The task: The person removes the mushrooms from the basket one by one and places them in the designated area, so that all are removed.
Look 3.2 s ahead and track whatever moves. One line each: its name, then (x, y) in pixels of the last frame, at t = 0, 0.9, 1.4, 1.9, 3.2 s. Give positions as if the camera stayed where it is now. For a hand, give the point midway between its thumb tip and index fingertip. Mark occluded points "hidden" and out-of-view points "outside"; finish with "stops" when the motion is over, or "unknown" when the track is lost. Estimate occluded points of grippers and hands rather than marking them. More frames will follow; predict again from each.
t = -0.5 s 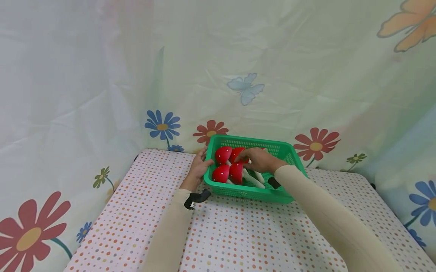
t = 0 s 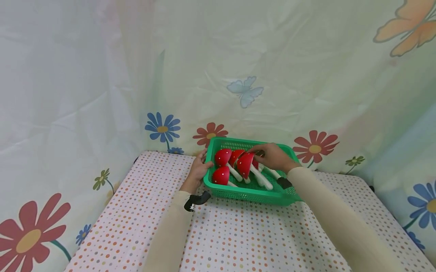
red and white toy mushroom: (249, 167) (314, 154) (308, 160) (304, 162) hidden
right hand: (260, 155) (335, 149) (328, 159) (318, 162) (290, 144)

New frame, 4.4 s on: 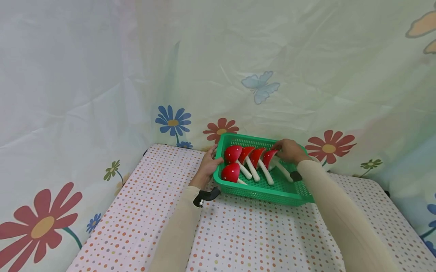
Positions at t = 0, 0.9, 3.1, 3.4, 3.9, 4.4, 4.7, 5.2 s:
red and white toy mushroom: (273, 160) (331, 148) (334, 173) stops
right hand: (285, 152) (354, 140) (360, 158) (329, 145) (257, 156) (243, 164) (243, 166) (240, 170)

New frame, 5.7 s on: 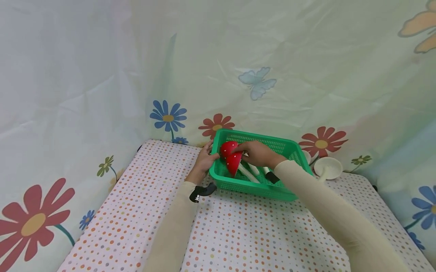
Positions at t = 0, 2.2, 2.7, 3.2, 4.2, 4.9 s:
red and white toy mushroom: (237, 165) hidden hidden hidden (348, 171) (348, 171)

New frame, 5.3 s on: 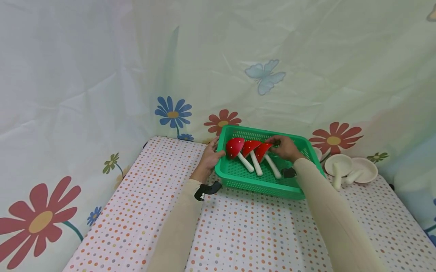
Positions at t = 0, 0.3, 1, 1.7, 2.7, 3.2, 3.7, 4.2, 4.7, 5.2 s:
red and white toy mushroom: (265, 154) (268, 153) (309, 141) (349, 170) (320, 197) stops
right hand: (277, 146) (280, 144) (324, 130) (369, 160) (337, 176) (342, 169) (317, 133) (284, 136) (270, 145) (269, 146)

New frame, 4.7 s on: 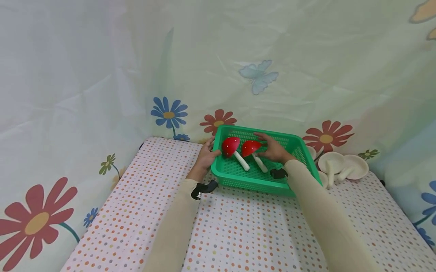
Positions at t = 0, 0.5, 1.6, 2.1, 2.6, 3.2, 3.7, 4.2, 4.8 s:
red and white toy mushroom: (252, 150) (251, 151) (287, 148) (335, 161) (357, 180) (352, 181) (339, 186) (341, 190) (351, 185)
right hand: (265, 144) (264, 145) (303, 139) (356, 154) (382, 179) (377, 182) (362, 188) (362, 190) (292, 148)

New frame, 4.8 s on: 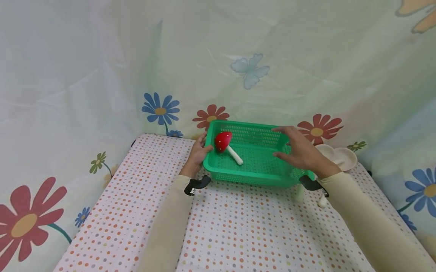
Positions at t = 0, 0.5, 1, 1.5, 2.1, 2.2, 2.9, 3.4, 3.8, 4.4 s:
red and white toy mushroom: (225, 144) (225, 144) (225, 144) (226, 144) (253, 136) (257, 135) (319, 143) (366, 164) (375, 178) (359, 181)
right hand: (284, 143) (253, 133) (240, 139) (237, 136) (268, 127) (272, 126) (340, 137) (394, 159) (401, 174) (386, 178)

